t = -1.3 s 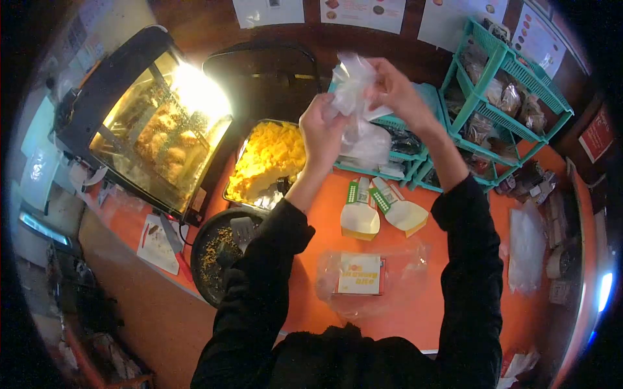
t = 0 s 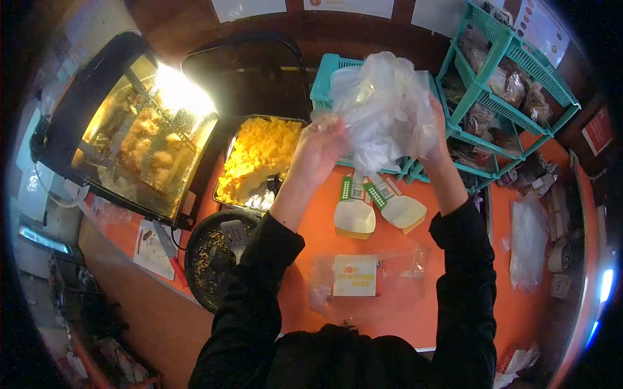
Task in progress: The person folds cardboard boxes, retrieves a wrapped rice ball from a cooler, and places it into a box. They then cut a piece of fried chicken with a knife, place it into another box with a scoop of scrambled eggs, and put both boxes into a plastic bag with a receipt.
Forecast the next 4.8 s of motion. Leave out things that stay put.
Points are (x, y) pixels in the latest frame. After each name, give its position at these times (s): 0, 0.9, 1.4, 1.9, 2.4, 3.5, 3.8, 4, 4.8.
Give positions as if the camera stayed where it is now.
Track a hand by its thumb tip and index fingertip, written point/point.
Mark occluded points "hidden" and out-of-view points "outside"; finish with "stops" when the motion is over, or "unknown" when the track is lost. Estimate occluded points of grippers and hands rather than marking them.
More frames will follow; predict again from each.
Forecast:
bundle of thin clear plastic gloves: (375, 107) (376, 84) (371, 93) (362, 89) stops
single thin clear plastic glove: (422, 119) (464, 126) (388, 255) hidden hidden hidden hidden hidden hidden
white paper receipt: hidden hidden hidden hidden (45, 163) (461, 315) (419, 298) (413, 304) (419, 291)
clear plastic takeaway bag: (366, 282) (366, 282) (366, 282) (375, 289) (342, 308) (379, 281) (381, 289) (384, 283) (396, 274)
left hand: (334, 119)/(339, 118) (389, 98)/(387, 92) (358, 80)/(351, 66) (341, 293)/(351, 283) (36, 174)/(35, 185) (429, 297)/(427, 275) (420, 272)/(435, 270) (419, 294)/(419, 273) (417, 284)/(416, 277)
right hand: (412, 90)/(406, 89) (473, 112)/(472, 110) (415, 277)/(412, 272) (389, 277)/(387, 272) (405, 300)/(411, 282) (446, 337)/(456, 304) (411, 315)/(423, 277) (406, 317)/(416, 279) (494, 192)/(494, 187)

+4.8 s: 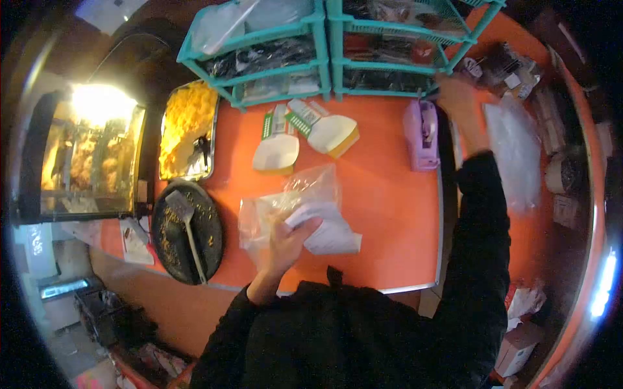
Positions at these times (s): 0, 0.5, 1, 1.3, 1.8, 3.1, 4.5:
white paper receipt: (326, 230) (324, 221) (326, 224) (325, 223) (323, 220) (338, 234) (259, 138)
metal stapler: hidden (388, 210) (365, 213) (352, 217) (348, 205) hidden hidden
clear plastic takeaway bag: (287, 212) (284, 220) (284, 227) (284, 231) (284, 233) (293, 217) (248, 126)
closed white and red food box: (275, 216) (275, 216) (275, 216) (275, 216) (275, 216) (283, 216) (250, 124)
open yellow carton with green flap: (330, 132) (330, 132) (330, 132) (330, 132) (330, 132) (330, 132) (381, 114)
left hand: (318, 221)/(319, 212) (318, 219)/(319, 206) (324, 227)/(325, 217) (325, 232)/(327, 222) (323, 236)/(326, 225) (252, 227)/(253, 216) (257, 181)/(266, 180)
right hand: (440, 88)/(440, 82) (385, 201)/(376, 201) (382, 206)/(355, 205) (366, 207)/(345, 210) (347, 195)/(332, 208) (331, 215)/(327, 208) (385, 141)/(382, 132)

